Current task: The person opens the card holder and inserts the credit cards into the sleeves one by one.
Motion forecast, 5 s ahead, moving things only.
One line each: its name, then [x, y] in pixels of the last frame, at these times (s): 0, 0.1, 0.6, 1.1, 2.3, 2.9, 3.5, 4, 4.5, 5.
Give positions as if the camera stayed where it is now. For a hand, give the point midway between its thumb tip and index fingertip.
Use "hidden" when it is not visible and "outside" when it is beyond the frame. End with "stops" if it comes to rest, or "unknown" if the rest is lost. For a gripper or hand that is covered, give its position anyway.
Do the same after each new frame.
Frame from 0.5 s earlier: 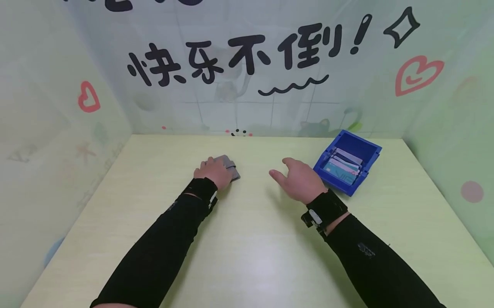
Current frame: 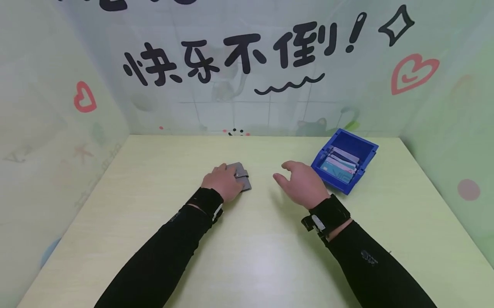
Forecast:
gray card holder: [238, 177] [243, 181] [259, 197] [269, 213] [269, 214] [269, 214] [269, 214] [270, 214] stops
left hand: [236, 174] [241, 178] [255, 193] [265, 208] [265, 212] [265, 213] [266, 214] [267, 209] [276, 219] [275, 221]
right hand: [274, 170] [274, 172] [269, 185] [265, 204] [265, 211] [266, 211] [267, 211] [272, 209] [282, 209] [285, 212]

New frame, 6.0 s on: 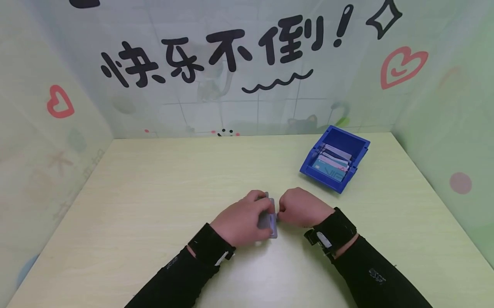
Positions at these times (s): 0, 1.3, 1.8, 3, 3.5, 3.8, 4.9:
gray card holder: [265, 217] [258, 208] stops
left hand: [267, 222] [239, 200] [238, 198] [243, 206] stops
right hand: [280, 213] [268, 204] [268, 206] [271, 191] [301, 165] [313, 159] unknown

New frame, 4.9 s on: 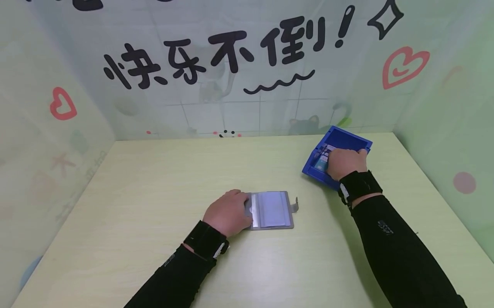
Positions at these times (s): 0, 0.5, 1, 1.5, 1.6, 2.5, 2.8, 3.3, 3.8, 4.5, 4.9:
light blue credit card: hidden hidden hidden [332, 153] [328, 154] [280, 181] [271, 188] [264, 192] [253, 198] [252, 205] [253, 206]
left hand: [245, 207] [246, 207] [246, 207] [245, 203] [245, 202] [255, 184] [257, 183] [254, 182] [244, 185] [244, 192] [246, 195]

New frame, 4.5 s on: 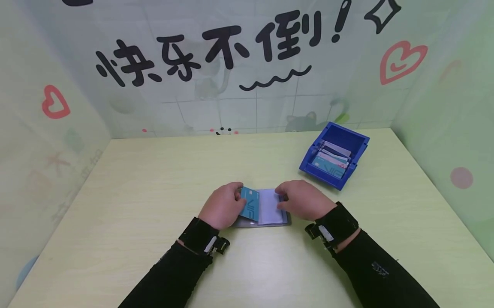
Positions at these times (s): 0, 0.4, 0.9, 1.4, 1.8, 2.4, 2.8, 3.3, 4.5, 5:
light blue credit card: [249, 204] [250, 205] [255, 206] [261, 207] [264, 207] [266, 207] [265, 208] [266, 207] [261, 201] [254, 198]
left hand: [241, 190] [243, 193] [246, 194] [249, 197] [253, 199] [255, 201] [254, 202] [253, 200] [262, 201] [252, 196]
right hand: [272, 198] [272, 198] [271, 198] [271, 196] [272, 196] [271, 195] [269, 191] [267, 189] [262, 186] [262, 196]

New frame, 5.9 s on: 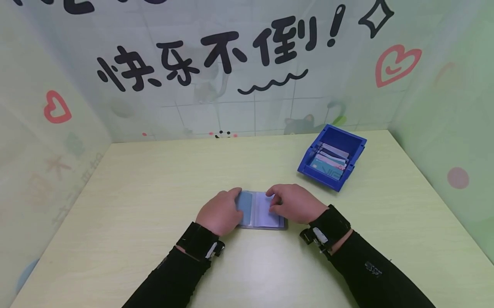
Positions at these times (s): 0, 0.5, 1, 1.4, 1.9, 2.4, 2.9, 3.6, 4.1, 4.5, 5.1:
light blue credit card: [326, 169] [326, 169] [326, 169] [323, 167] [323, 167] [323, 166] [323, 165] [327, 156] [289, 174] [265, 201] [263, 205]
left hand: [237, 199] [236, 202] [242, 206] stops
right hand: [264, 202] [277, 184] [312, 161] [321, 169] [323, 169] [322, 167] [319, 160] [322, 152] [286, 164] [263, 188] [261, 194]

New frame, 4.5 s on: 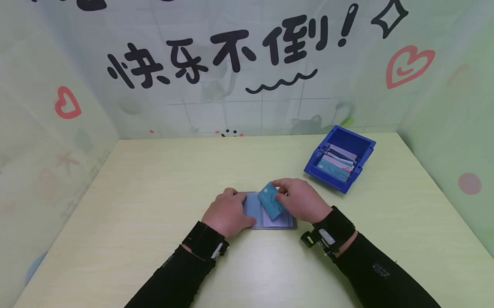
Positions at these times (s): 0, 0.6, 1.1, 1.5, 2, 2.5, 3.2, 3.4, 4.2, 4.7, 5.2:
light blue credit card: [272, 201] [269, 205] [266, 207] [261, 208] [257, 209] stops
right hand: [270, 188] [267, 194] [265, 197] [262, 201] [260, 207] [257, 205] [257, 205] [260, 199] [308, 164] [317, 161] [328, 167]

